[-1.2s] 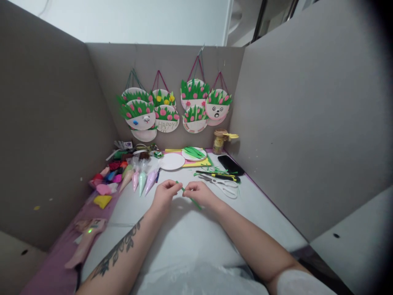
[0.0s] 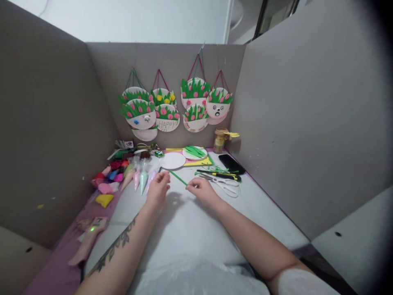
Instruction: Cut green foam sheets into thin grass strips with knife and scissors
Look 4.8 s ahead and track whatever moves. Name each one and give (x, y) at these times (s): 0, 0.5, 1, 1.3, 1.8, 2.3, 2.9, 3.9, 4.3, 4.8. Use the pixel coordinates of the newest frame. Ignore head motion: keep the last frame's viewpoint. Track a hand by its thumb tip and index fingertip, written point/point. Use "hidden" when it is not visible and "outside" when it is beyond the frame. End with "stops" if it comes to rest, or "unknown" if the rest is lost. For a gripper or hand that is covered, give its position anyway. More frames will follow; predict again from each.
thin green foam strip: (182, 182) (179, 185) (178, 179) (176, 180) (177, 181) (177, 183) (167, 174) (165, 171) (161, 179) (159, 181)
white-handled scissors: (223, 185) (223, 185) (223, 185) (223, 185) (223, 185) (223, 185) (223, 185) (217, 183) (216, 182) (220, 185)
left hand: (173, 176)/(169, 177) (175, 177)/(169, 185) (179, 180)/(175, 180) (180, 180)/(175, 186) (181, 183)/(179, 184) (179, 181)/(176, 184) (168, 174)/(166, 178) (173, 177)/(171, 180) (167, 190)/(163, 192) (165, 190)/(161, 192)
right hand: (187, 188)/(187, 191) (186, 191)/(186, 194) (186, 189)/(187, 192) (188, 187)/(188, 191) (188, 185)/(185, 183) (188, 184)/(187, 188) (194, 179)/(192, 180) (207, 190)/(206, 192) (233, 194)/(228, 189) (233, 193)/(229, 186)

